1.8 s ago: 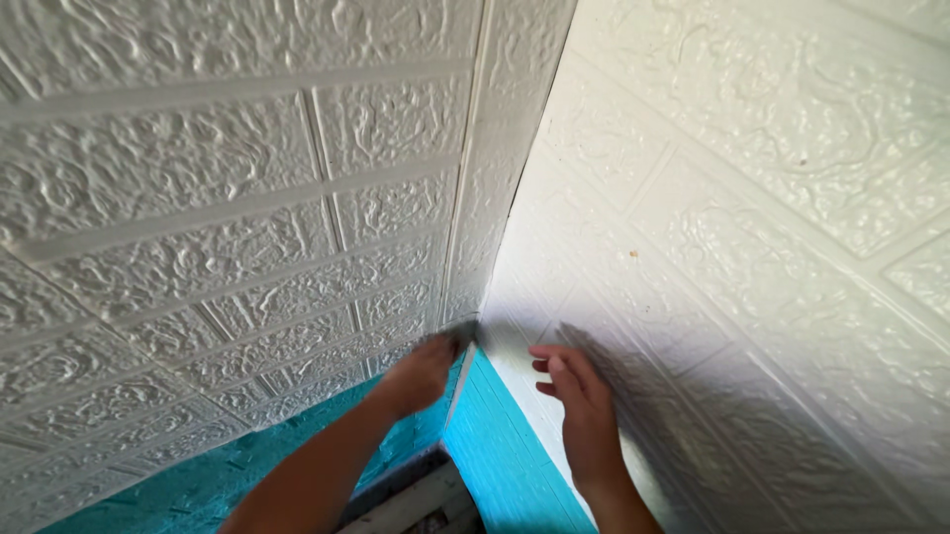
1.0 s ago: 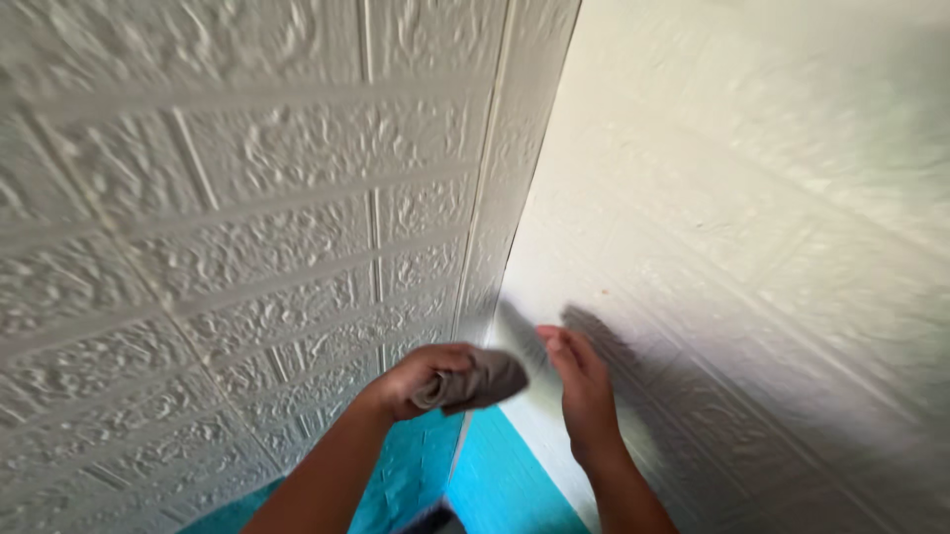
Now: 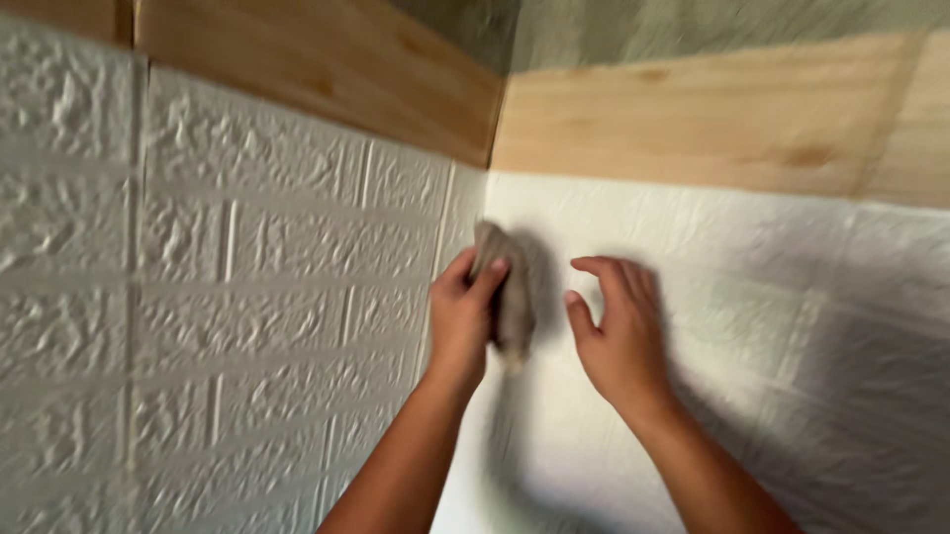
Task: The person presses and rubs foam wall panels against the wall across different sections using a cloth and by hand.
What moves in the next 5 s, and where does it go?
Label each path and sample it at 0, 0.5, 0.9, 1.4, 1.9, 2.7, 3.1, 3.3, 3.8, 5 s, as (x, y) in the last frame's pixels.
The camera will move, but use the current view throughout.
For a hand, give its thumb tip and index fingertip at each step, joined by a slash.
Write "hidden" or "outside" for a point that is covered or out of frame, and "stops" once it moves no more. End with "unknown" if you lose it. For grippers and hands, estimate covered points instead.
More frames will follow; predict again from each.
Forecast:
gray-brown cloth: (509, 294) (653, 84) (601, 85) (582, 101) (506, 249) (502, 228) (533, 188) (695, 214) (509, 257) (539, 398)
left hand: (498, 264)/(501, 250) (691, 131)/(692, 80) (627, 103)/(607, 61) (587, 134)/(590, 88) (523, 280)/(506, 247) (539, 252)/(496, 223) (581, 208)/(543, 177) (751, 234)/(759, 185) (518, 292)/(522, 259) (543, 424)/(539, 385)
right hand: (569, 298)/(577, 268) (752, 230)/(763, 193) (773, 232)/(803, 171) (729, 267)/(741, 204) (711, 285)/(717, 233) (707, 302)/(716, 249) (756, 303)/(771, 239) (798, 313)/(834, 232) (770, 415)/(764, 343) (746, 519)/(742, 436)

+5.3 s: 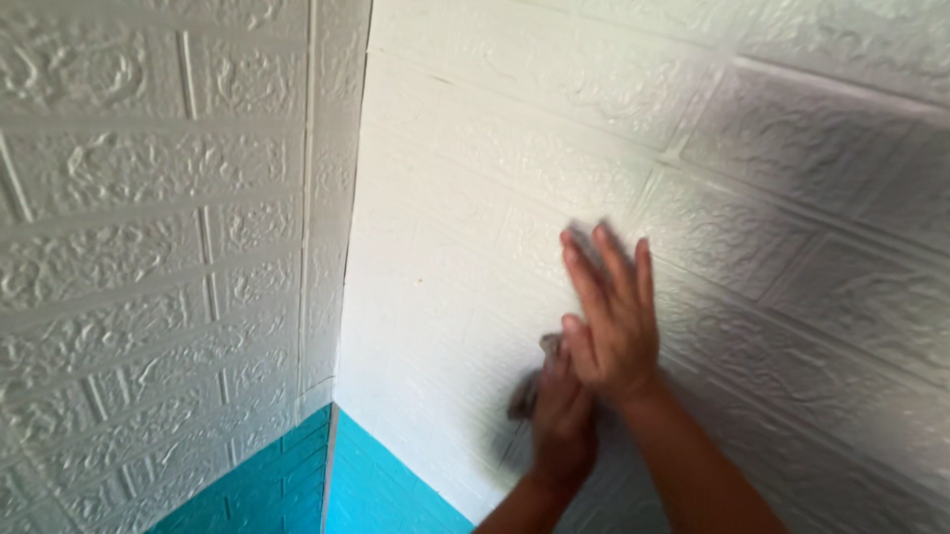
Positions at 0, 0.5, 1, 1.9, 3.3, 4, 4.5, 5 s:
gray-brown cloth: (537, 380) (366, 245) (391, 267) (451, 318) (355, 341) (348, 374) (450, 505) (353, 420)
left hand: (576, 382)/(582, 347) (388, 286)/(373, 250) (410, 323)/(398, 272) (472, 360)/(451, 323) (386, 348)/(360, 337) (367, 367)/(345, 372) (510, 510)/(468, 484) (373, 418)/(349, 419)
right hand: (570, 313)/(571, 250) (524, 348)/(513, 293) (524, 347)/(513, 293) (523, 378)/(505, 335) (476, 437)/(466, 394) (469, 419)/(466, 386) (440, 464)/(430, 426) (445, 468)/(428, 435)

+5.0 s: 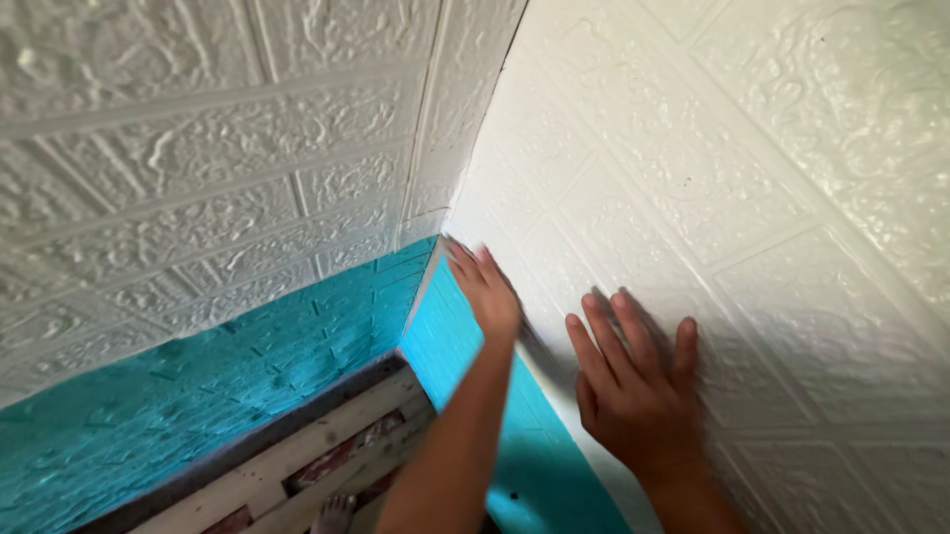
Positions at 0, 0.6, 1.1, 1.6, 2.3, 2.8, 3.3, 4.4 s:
gray-brown cloth: (457, 248) (550, 382) (481, 270) (642, 372) outside hidden hidden hidden
left hand: (483, 254)/(451, 244) (602, 398)/(576, 364) (511, 276)/(477, 261) (628, 342)/(626, 294) unknown
right hand: (589, 359)/(576, 315) (590, 361)/(581, 318) (583, 351)/(569, 308) (695, 342)/(716, 278) unknown

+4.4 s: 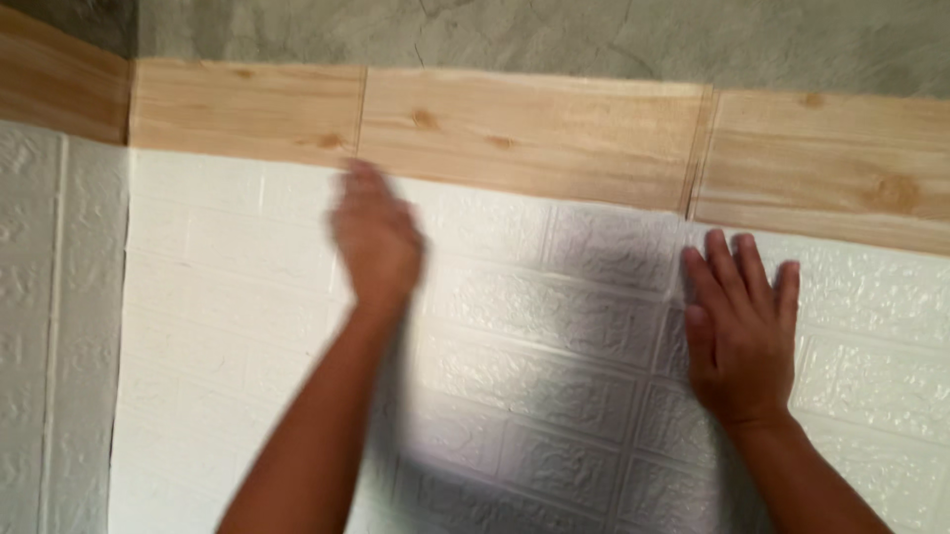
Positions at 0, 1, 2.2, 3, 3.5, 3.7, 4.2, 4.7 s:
gray-brown cloth: (374, 190) (352, 276) (291, 471) (195, 531) outside (236, 527) outside outside
left hand: (414, 210)/(377, 166) (374, 297)/(344, 257) (310, 467)/(251, 464) (196, 526)/outside outside (228, 511)/(181, 531) outside outside
right hand: (693, 304)/(692, 252) (599, 409)/(600, 351) outside/(424, 474) outside outside outside outside outside

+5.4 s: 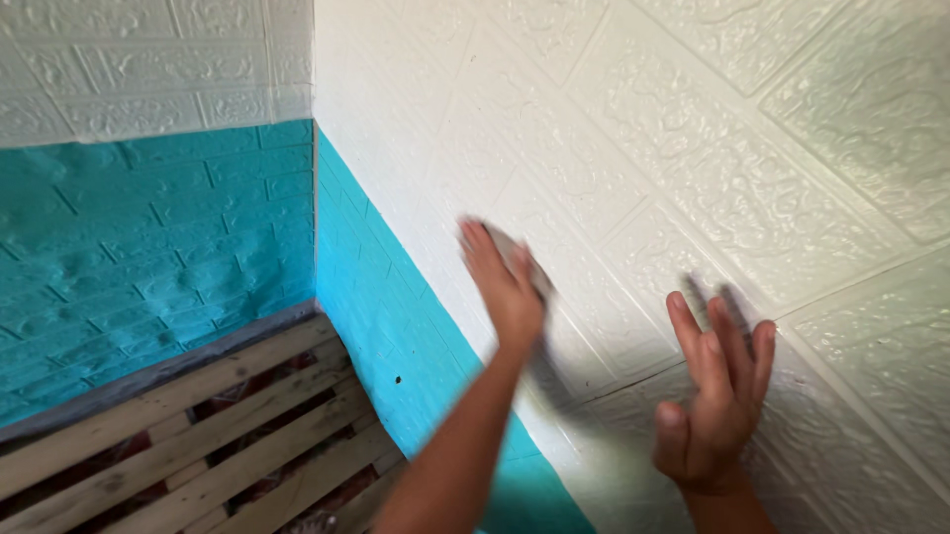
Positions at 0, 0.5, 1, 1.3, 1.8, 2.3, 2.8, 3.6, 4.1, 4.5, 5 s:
gray-brown cloth: (514, 258) (527, 339) (431, 222) (432, 248) (460, 303) (479, 296) (495, 360) outside hidden hidden hidden
left hand: (521, 247)/(472, 222) (550, 348)/(507, 321) (423, 205)/(393, 201) (431, 249)/(405, 234) (454, 297)/(426, 278) (472, 286)/(446, 272) (438, 308)/(508, 310) outside unknown
right hand: (671, 399)/(701, 325) (562, 362)/(566, 302) (540, 359)/(539, 309) (538, 356)/(538, 306) (529, 359)/(531, 309) (538, 359)/(539, 311) (584, 371)/(602, 324) outside unknown

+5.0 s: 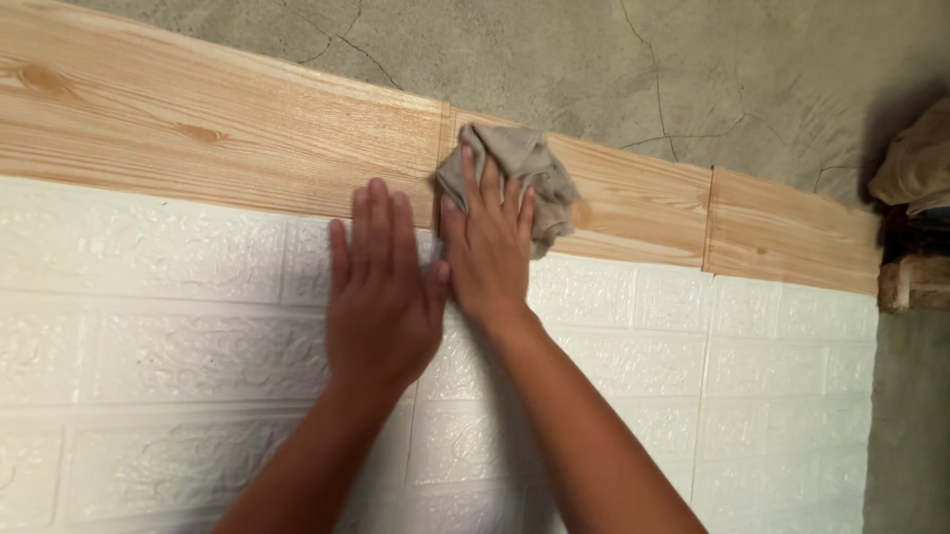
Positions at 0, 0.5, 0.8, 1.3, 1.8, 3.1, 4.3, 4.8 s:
gray-brown cloth: (512, 181) (699, 197) (559, 215) (690, 307) (604, 349) (725, 518) outside outside
left hand: (443, 264)/(396, 200) (459, 273)/(401, 208) (453, 276)/(408, 213) (475, 306)/(427, 241) (454, 298)/(414, 232) (579, 502)/(554, 409) outside/(602, 481) outside/(594, 521)
right hand: (462, 201)/(484, 149) (643, 175)/(672, 149) (527, 249)/(543, 201) (637, 300)/(660, 276) (573, 391)/(581, 348) (671, 529)/(709, 506) outside outside

